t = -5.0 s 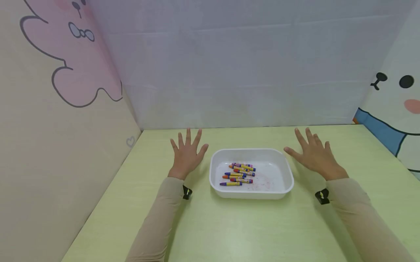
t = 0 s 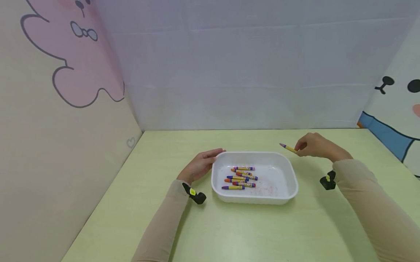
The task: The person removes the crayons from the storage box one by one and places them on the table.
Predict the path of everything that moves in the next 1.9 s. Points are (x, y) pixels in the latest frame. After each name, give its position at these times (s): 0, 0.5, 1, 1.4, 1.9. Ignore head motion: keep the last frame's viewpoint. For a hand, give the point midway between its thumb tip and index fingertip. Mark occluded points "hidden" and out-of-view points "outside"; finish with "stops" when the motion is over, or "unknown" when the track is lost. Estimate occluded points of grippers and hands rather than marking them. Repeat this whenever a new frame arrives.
purple crayon with yellow wrapper: (289, 148) (301, 154) (303, 159) stops
right hand: (296, 154) (306, 159) (308, 163) stops

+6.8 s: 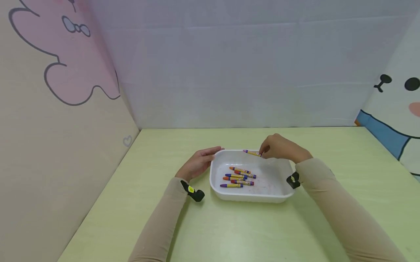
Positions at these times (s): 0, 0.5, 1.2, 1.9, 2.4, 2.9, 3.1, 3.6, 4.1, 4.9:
pink crayon with yellow wrapper: (253, 153) (273, 144) (297, 149) (305, 157) stops
right hand: (260, 156) (280, 149) (303, 155) (310, 161) (311, 162) (303, 150) (294, 146) (271, 143) (251, 154) (243, 172)

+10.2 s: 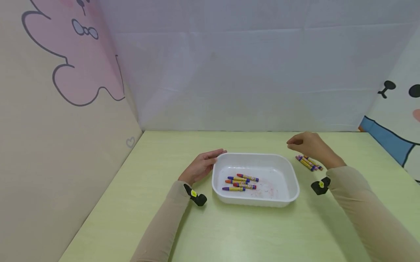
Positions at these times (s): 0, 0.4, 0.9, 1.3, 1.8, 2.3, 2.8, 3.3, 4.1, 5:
red crayon with yellow wrapper: (247, 178) (247, 178) (247, 178) (247, 178) (246, 177) (248, 176) (249, 172) (254, 167) (280, 153) (312, 156)
right hand: (286, 145) (269, 152) (254, 166) (249, 176) (249, 179) (251, 179) (252, 174) (258, 169) (283, 156) (314, 158)

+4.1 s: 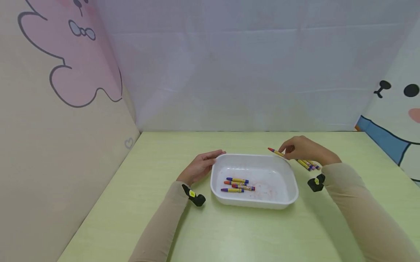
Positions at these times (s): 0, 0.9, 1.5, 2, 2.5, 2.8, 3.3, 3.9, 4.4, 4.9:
red crayon with yellow wrapper: (278, 153) (310, 156) (314, 161) stops
right hand: (281, 156) (312, 158) (318, 164) (319, 165) (318, 159) (311, 152) (288, 146) (257, 159) (243, 173) (239, 179)

